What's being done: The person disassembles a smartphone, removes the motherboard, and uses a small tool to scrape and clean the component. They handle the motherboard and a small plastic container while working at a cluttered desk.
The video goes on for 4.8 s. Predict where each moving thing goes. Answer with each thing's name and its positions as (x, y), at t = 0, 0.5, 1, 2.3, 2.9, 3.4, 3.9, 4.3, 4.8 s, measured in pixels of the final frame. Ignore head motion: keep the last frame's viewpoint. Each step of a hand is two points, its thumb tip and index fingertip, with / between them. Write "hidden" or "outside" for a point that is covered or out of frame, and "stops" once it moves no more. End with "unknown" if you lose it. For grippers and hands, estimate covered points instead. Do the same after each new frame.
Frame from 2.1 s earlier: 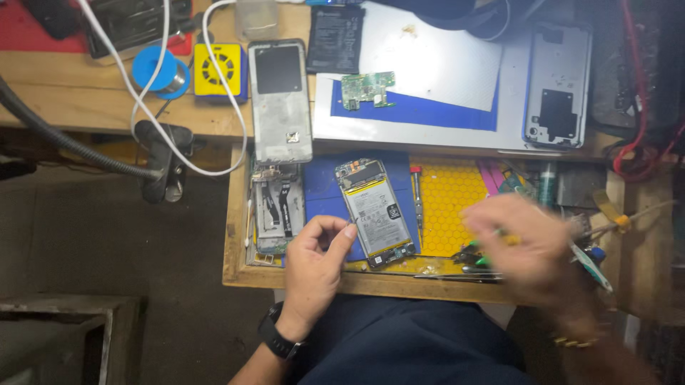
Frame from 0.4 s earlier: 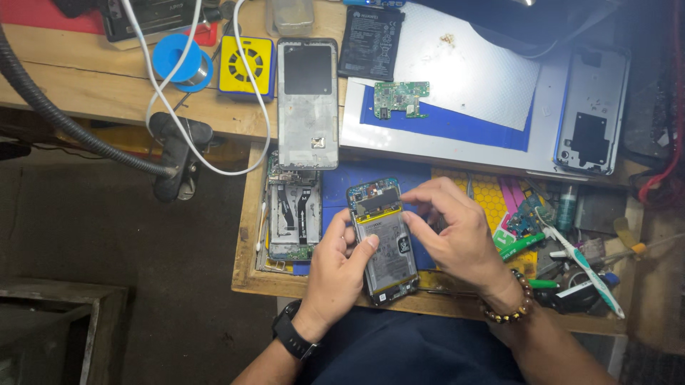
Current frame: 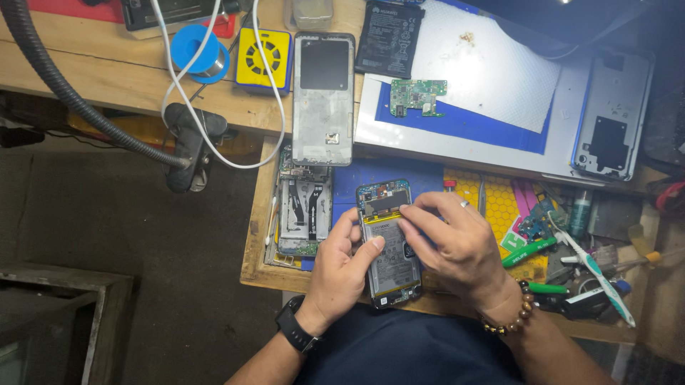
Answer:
opened smartphone with yellow-edged battery: (390, 244) (392, 246) (394, 249) (394, 257) (393, 259) (388, 264) (391, 265) (398, 270) (398, 272)
blue phone motherboard: (384, 198) (389, 201) (392, 205) (395, 212) (392, 215) (384, 219) (386, 221) (394, 228) (395, 229)
left hand: (380, 239)/(381, 209) (382, 244)/(385, 212) (384, 247)/(385, 210) (387, 246)/(388, 222) (388, 236)/(388, 224) (393, 233)/(393, 217) (397, 236)/(399, 218) (406, 241)/(405, 221) (407, 243)/(408, 222)
right hand: (406, 227)/(408, 210) (410, 223)/(414, 209) (404, 221)/(411, 214) (399, 241)/(401, 228) (407, 250)/(407, 230) (410, 255)/(407, 238) (410, 217)/(417, 210) (420, 220)/(429, 216) (420, 218)/(430, 213)

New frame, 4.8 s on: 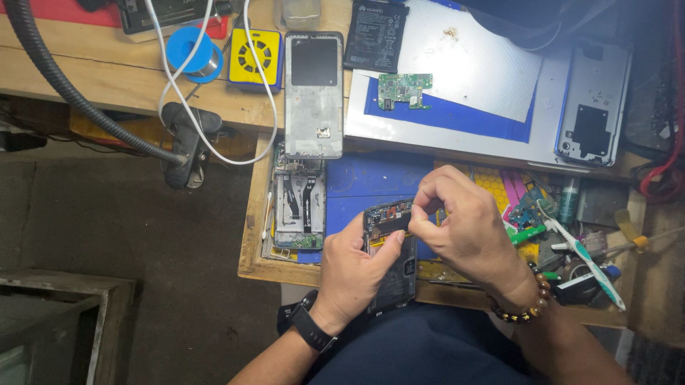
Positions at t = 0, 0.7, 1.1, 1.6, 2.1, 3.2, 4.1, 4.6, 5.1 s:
opened smartphone with yellow-edged battery: (393, 262) (384, 257) stops
blue phone motherboard: (389, 220) (379, 213) (380, 214) (368, 215) (374, 211) stops
curved metal tweezers: (471, 190) (471, 190) (471, 190) (471, 190) (459, 209) (442, 207) (441, 229) (440, 229) (437, 218)
left hand: (400, 233)/(401, 213) (389, 227)/(389, 212) (390, 231)/(389, 216) (381, 218)/(380, 212) (392, 225)/(389, 209) (397, 231)/(396, 217) stops
right hand: (413, 209)/(422, 204) (420, 220)/(418, 208) (421, 239)/(402, 221) (467, 201)/(481, 196) (451, 220)/(457, 206) (442, 214)/(441, 202) (439, 241)/(441, 227) (442, 241)/(444, 229) (414, 219)/(416, 211)

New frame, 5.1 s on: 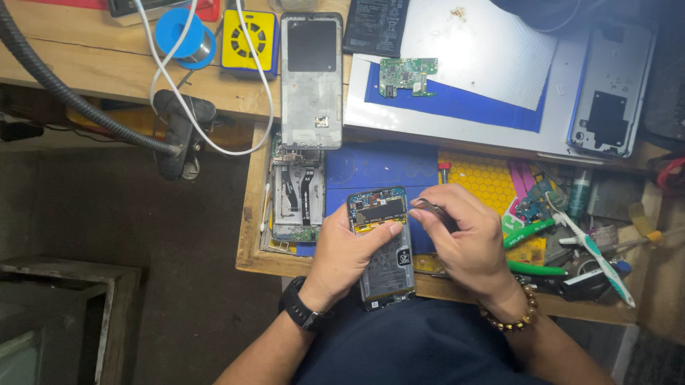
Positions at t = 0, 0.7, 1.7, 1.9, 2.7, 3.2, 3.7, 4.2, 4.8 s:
blue phone motherboard: (378, 206) (379, 206) (375, 204) (376, 204) (382, 203) (385, 202) (388, 202) (382, 202) (412, 162)
curved metal tweezers: (439, 214) (441, 219) (442, 225) (441, 223) (443, 222) (445, 221) (455, 232) (425, 245) (477, 179)
left hand: (397, 225)/(394, 208) (396, 225)/(393, 208) (394, 223)/(391, 209) (395, 223)/(391, 208) (398, 221)/(396, 204) (392, 219)/(396, 190) (393, 219)/(398, 193) (391, 215)/(394, 191) (391, 237)/(377, 205)
right hand: (416, 212)/(419, 203) (418, 214)/(422, 204) (435, 235)/(429, 216) (434, 235)/(428, 216) (445, 231)/(431, 217) (448, 230)/(435, 216) (444, 235)/(444, 215) (409, 211)/(407, 192) (433, 174)/(427, 169)

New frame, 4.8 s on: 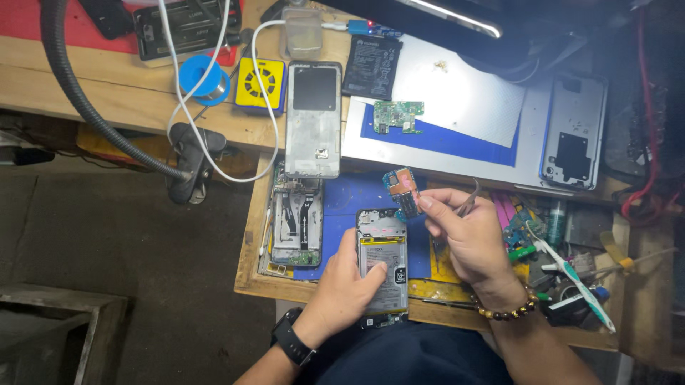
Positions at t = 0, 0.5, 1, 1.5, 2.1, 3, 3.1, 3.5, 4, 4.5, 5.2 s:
opened smartphone with yellow-edged battery: (383, 266) (374, 242) (384, 232) stops
blue phone motherboard: (404, 191) (426, 199) (411, 219) (386, 220) (363, 226) (397, 221) (400, 221) (395, 220) (392, 219) (394, 222) (393, 227)
curved metal tweezers: (463, 207) (490, 221) (489, 240) (468, 245) (458, 227) (469, 216) (449, 207) stops
left hand: (384, 263)/(371, 232) (367, 231)/(361, 199) (372, 230)/(354, 194) (359, 236)/(353, 200) (350, 243)/(352, 224) (383, 232)/(385, 205) (386, 233)/(387, 205) (385, 232)/(384, 204) (386, 227)/(383, 207) (387, 231)/(389, 208) (387, 234)/(388, 210)
right hand: (423, 203)/(417, 199) (447, 214)/(440, 209) (426, 238)/(419, 235) (401, 239)/(396, 234) (397, 247)/(399, 227) (445, 229)/(454, 207) (445, 234)/(450, 210) (428, 231)/(419, 214) (425, 228)/(415, 213) (426, 230)/(415, 221) (427, 232)/(413, 226)

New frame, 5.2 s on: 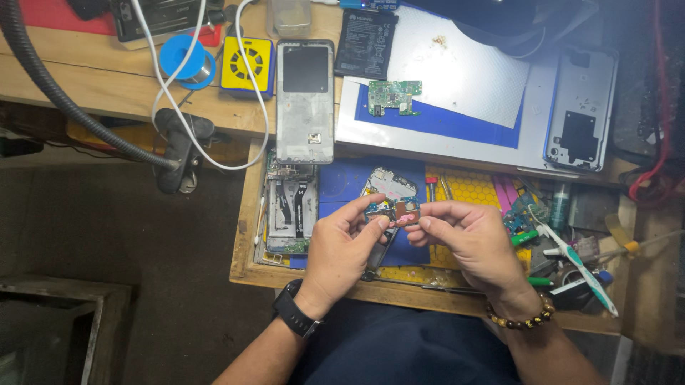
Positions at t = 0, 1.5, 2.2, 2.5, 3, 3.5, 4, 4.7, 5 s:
blue phone motherboard: (392, 213) (384, 241) (383, 235) (383, 234) (394, 234) (389, 230) (388, 221) (375, 220) (362, 228)
left hand: (385, 220)/(387, 195) (375, 251)/(377, 229) (377, 246)/(376, 222) (376, 245)/(376, 222) (383, 254)/(383, 231) (376, 254)/(382, 229) (379, 242)/(380, 220) (370, 235)/(371, 213) (360, 233)/(360, 219)
right hand: (426, 218)/(412, 212) (412, 248)/(402, 242) (415, 242)/(402, 235) (417, 240)/(410, 222) (424, 234)/(417, 215) (414, 233)/(408, 220) (410, 224)/(407, 218) (402, 216)/(403, 211) (402, 195)/(400, 188)

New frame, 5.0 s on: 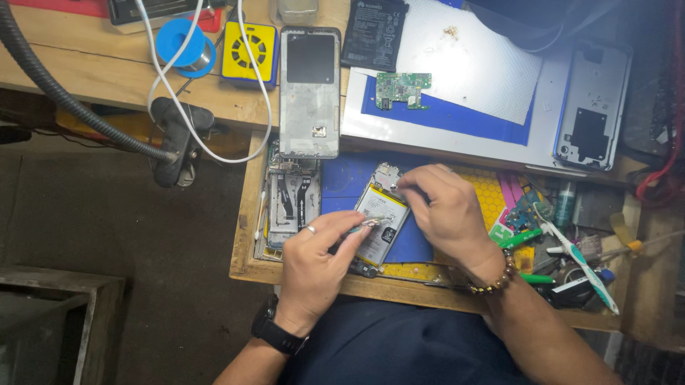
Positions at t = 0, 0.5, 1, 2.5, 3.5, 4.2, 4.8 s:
blue phone motherboard: (365, 225) (367, 219) (371, 218) (383, 216) (384, 217) (384, 231) (391, 241)
left hand: (362, 229)/(362, 215) (355, 219)/(362, 212) (355, 218)/(365, 210) (381, 244)/(381, 221) (387, 233)/(376, 217) (381, 229)/(382, 207) (387, 235)/(396, 222)
right hand: (405, 191)/(403, 184) (400, 184)/(401, 177) (408, 191)/(406, 183) (402, 230)/(397, 219) (403, 225)/(401, 210) (406, 239)/(399, 227) (407, 236)/(404, 244)

